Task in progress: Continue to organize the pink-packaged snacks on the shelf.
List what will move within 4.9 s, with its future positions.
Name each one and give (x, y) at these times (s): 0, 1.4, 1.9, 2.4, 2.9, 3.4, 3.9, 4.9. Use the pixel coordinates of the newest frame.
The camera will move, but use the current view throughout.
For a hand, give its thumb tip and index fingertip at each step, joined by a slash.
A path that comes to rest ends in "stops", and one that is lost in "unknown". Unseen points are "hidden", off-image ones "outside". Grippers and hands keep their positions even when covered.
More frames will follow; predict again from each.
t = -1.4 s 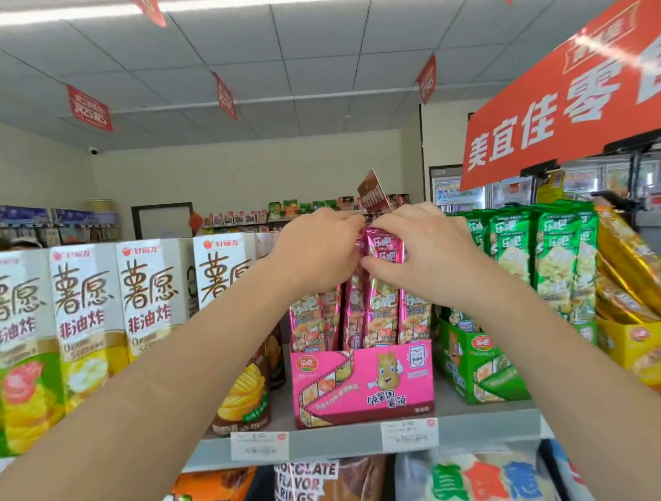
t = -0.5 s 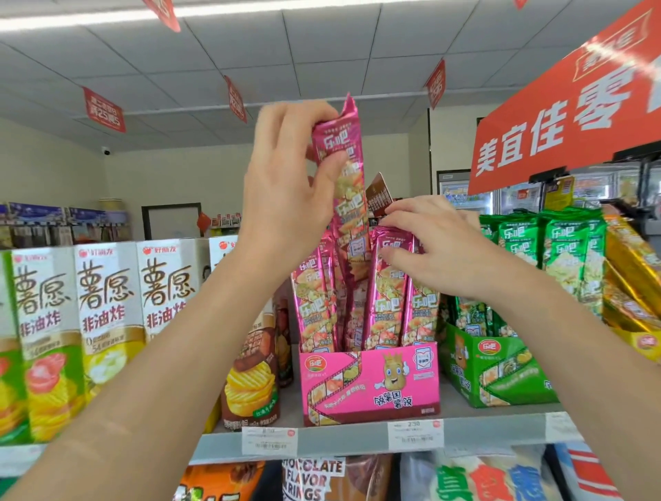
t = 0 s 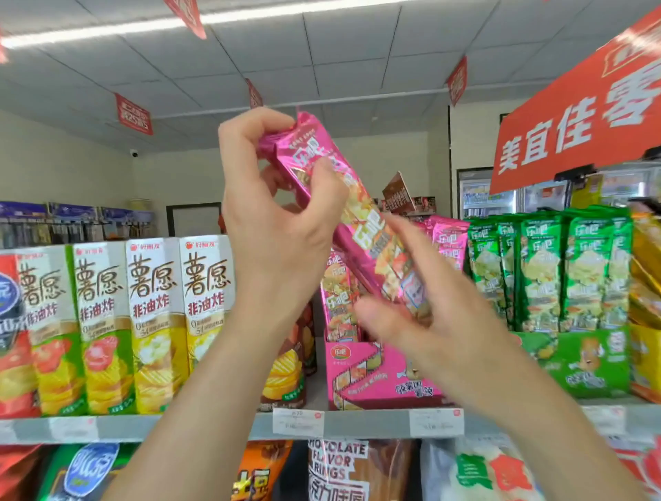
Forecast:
pink snack packet: (353, 217) (367, 396) (389, 387) (364, 348) (375, 353) (419, 360) (418, 354) (539, 368)
left hand: (318, 160)/(290, 126) (357, 347)/(365, 331) (422, 413)/(402, 344) (417, 380)/(402, 358) (417, 364)/(392, 335) (469, 410)/(402, 324) (444, 416)/(435, 356) (439, 302)/(451, 276)
right hand: (362, 292)/(375, 210) (410, 455)/(356, 464) (433, 386)/(412, 479) (400, 458)/(405, 401) (472, 482)/(411, 423) (429, 481)/(471, 437) (468, 482)/(498, 442) (501, 337)/(535, 246)

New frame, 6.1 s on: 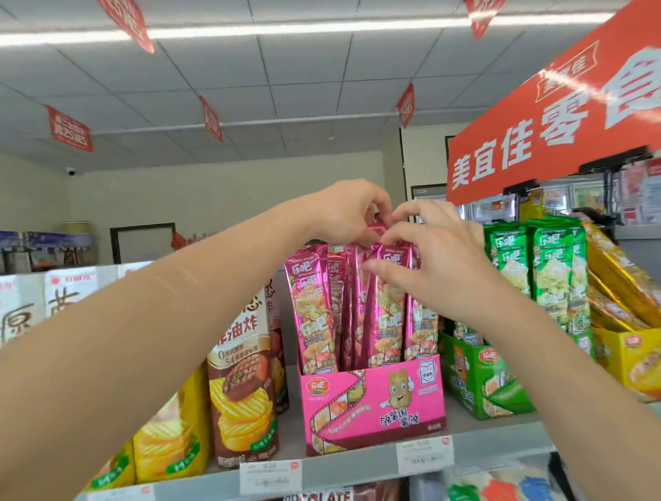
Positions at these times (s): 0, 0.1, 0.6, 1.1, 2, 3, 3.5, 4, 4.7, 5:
pink snack packet: hidden hidden hidden (348, 301) (334, 208) (381, 421) (390, 402) (468, 390) (488, 386) (483, 381)
left hand: (377, 242)/(388, 227) (368, 235)/(385, 243) (355, 239)/(382, 224) (354, 273)/(346, 252) (317, 95)/(300, 97) (419, 412)/(403, 386) (420, 455)/(419, 396) (479, 492)/(444, 411) outside/(423, 441) outside/(408, 438)
right hand: (364, 265)/(374, 244) (365, 257)/(380, 235) (366, 258)/(364, 238) (366, 257)/(387, 245) (355, 249)/(351, 198) (384, 410)/(397, 335) unknown

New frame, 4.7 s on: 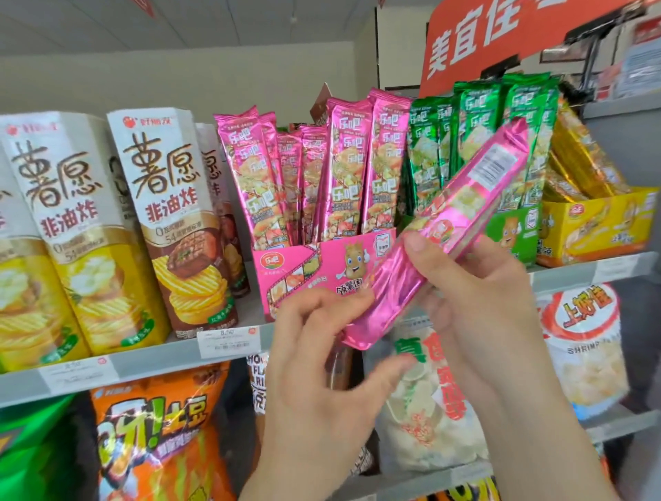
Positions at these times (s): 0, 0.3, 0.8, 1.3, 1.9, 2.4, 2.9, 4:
pink snack packet: (439, 236) (434, 232) (429, 239) (406, 231) (378, 305) (326, 268) (338, 247) outside
left hand: (406, 347)/(372, 290) (377, 343)/(357, 291) (388, 350)/(354, 280) (399, 321)/(382, 250) (361, 237)/(360, 228) (260, 147)/(290, 161) (268, 119)/(311, 132) outside
right hand: (407, 247)/(411, 235) (420, 253)/(417, 205) (414, 221)/(416, 200) (391, 262)/(378, 230) (368, 298)/(350, 235) (376, 319)/(338, 293) (362, 330)/(371, 278) (336, 43)/(346, 13)

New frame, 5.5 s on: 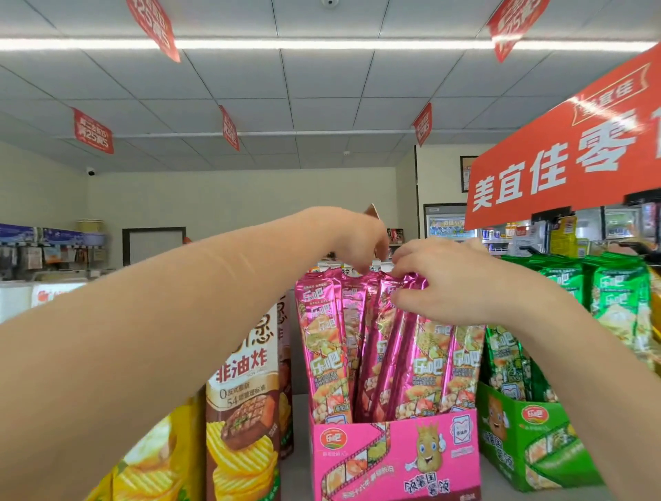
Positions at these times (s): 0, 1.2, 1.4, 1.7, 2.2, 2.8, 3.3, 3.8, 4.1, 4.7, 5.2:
pink snack packet: hidden (384, 167) (389, 148) (387, 168) (416, 192) (478, 383) outside outside outside outside outside
left hand: (366, 266)/(382, 257) (386, 100)/(374, 86) (363, 90)/(357, 86) (354, 143)/(346, 96) (446, 175)/(434, 173) (476, 326)/(451, 322) unknown
right hand: (388, 285)/(393, 284) (358, 281)/(373, 253) (382, 241)/(409, 213) (434, 224)/(444, 177) (497, 289)/(469, 223) outside/(500, 468) outside outside outside outside outside

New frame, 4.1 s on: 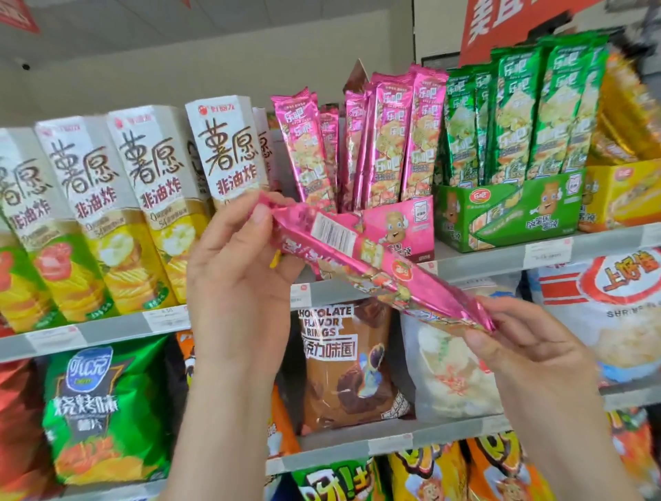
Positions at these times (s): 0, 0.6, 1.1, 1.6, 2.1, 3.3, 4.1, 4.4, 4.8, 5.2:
pink snack packet: (372, 269) (316, 346) (362, 353) (410, 327) (390, 258) (359, 193) (409, 152) (408, 47) outside (365, 5)
left hand: (276, 215)/(282, 207) (334, 271)/(330, 255) (338, 260)/(340, 242) (385, 230)/(369, 196) (425, 250)/(394, 220) (405, 261)/(388, 213) (441, 242)/(425, 191) (421, 178)/(415, 129) (383, 59)/(355, 51) (338, 113)/(326, 119)
right hand: (472, 345)/(478, 307) (321, 271)/(323, 254) (377, 294)/(360, 264) (409, 319)/(394, 276) (416, 331)/(404, 284) (383, 330)/(444, 259) (397, 279)/(400, 203) (397, 60)/outside outside outside

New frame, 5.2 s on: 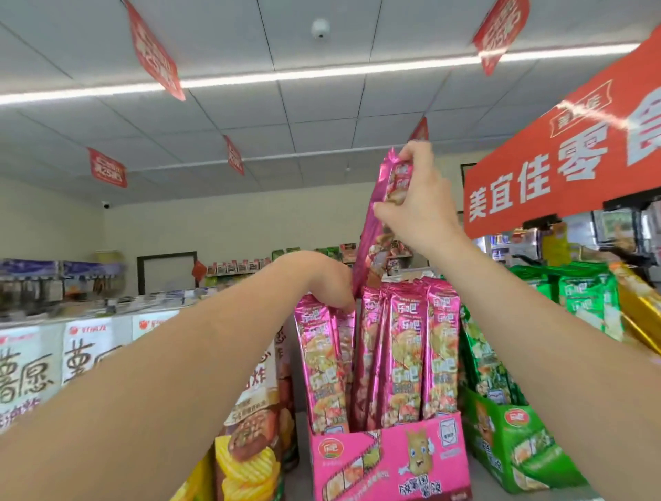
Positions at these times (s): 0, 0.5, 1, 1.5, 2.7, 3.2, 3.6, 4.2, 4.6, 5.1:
pink snack packet: (380, 225) (355, 323) hidden hidden hidden hidden hidden hidden hidden hidden
pink snack display box: (390, 461) (390, 461) (390, 461) (373, 471) (379, 465) (395, 462) (387, 482) stops
pink snack packet: hidden hidden hidden hidden (403, 353) (436, 320) (416, 378) outside outside outside
left hand: (355, 302)/(343, 305) (340, 299)/(327, 293) (353, 293)/(337, 294) (349, 439)/(355, 422) (352, 412)/(319, 331) (361, 408)/(307, 339) (346, 405)/(348, 364) (342, 393)/(357, 398) (357, 419)/(369, 387) (325, 426)/(355, 434)
right hand: (380, 207)/(396, 163) (350, 305)/(352, 291) (345, 281)/(363, 286) (364, 436)/(351, 420) (406, 392)/(417, 412) (428, 345)/(419, 329) (432, 390)/(419, 367) outside/(386, 490) outside/(430, 483) outside

